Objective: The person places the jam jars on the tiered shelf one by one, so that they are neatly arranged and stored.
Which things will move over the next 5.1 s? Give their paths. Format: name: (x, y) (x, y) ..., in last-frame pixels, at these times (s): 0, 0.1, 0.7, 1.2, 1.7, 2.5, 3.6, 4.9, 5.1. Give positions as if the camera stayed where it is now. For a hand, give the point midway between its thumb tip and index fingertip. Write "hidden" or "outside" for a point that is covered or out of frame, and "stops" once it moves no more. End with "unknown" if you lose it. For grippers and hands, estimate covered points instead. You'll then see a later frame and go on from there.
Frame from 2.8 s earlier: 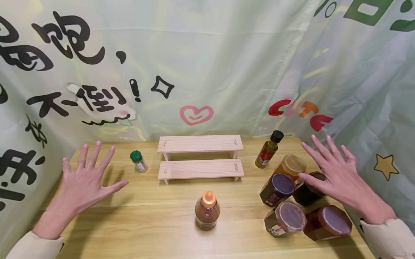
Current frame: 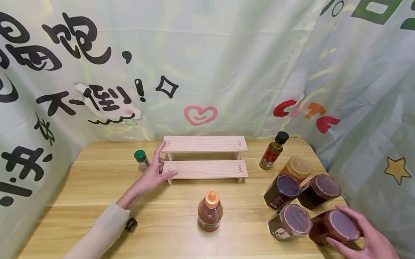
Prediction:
red jam jar: (334, 228) (334, 229) (340, 226) (350, 216) (351, 191) (302, 145) (213, 131) (192, 131) (192, 131)
right hand: (338, 224) (339, 225) (346, 222) (354, 212) (358, 182) (305, 138) (213, 123) (198, 125) (208, 122)

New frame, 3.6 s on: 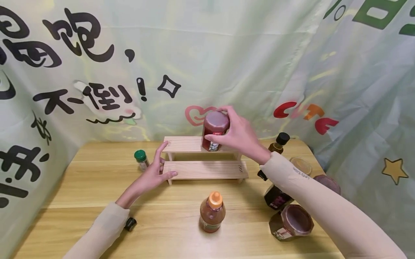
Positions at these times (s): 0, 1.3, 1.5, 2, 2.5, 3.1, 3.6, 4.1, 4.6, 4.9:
red jam jar: (215, 131) (193, 132) stops
right hand: (215, 123) (201, 126) (210, 122) (243, 131) (286, 159) (303, 194) (297, 215) (297, 222) (296, 220) (295, 215)

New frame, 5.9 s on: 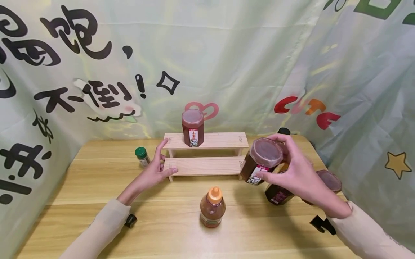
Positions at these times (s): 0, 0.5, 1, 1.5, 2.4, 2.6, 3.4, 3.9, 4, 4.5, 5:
dark jam jar with white label: (261, 161) (252, 142) (236, 131) (229, 128) (225, 127) stops
right hand: (266, 157) (256, 136) (241, 125) (233, 122) (229, 122) (228, 121) (246, 127) (268, 138) (273, 142) (292, 164) (292, 180)

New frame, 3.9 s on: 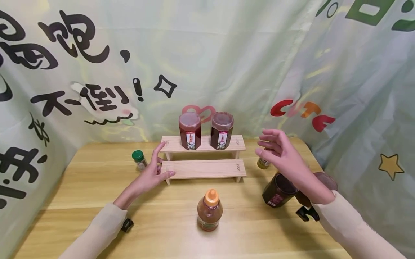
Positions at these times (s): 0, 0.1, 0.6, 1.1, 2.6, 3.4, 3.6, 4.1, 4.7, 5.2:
dark purple jam jar: (279, 191) (279, 191) (279, 191) (280, 190) (274, 187) (246, 169) (233, 166) (207, 163) (189, 160) (185, 160)
right hand: (264, 140) (269, 144) (288, 166) (288, 182) (282, 183) (251, 166) (238, 163) (211, 160) (191, 157) (189, 157)

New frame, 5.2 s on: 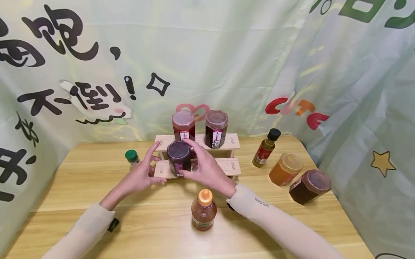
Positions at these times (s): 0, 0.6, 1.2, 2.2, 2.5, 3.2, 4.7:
right hand: (183, 157) (181, 156) (206, 153) (281, 155) (302, 159) (318, 172) (320, 185)

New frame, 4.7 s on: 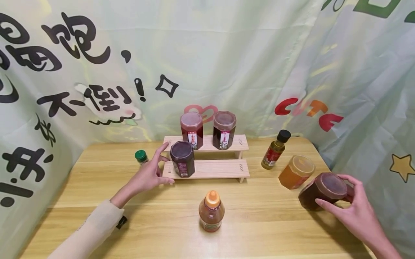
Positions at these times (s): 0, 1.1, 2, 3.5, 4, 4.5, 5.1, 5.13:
brown jam jar: (322, 192) (283, 182) (241, 168) (211, 159) stops
right hand: (333, 189) (295, 181) (249, 167) (219, 159) (220, 160) (223, 160) (235, 163) (236, 163)

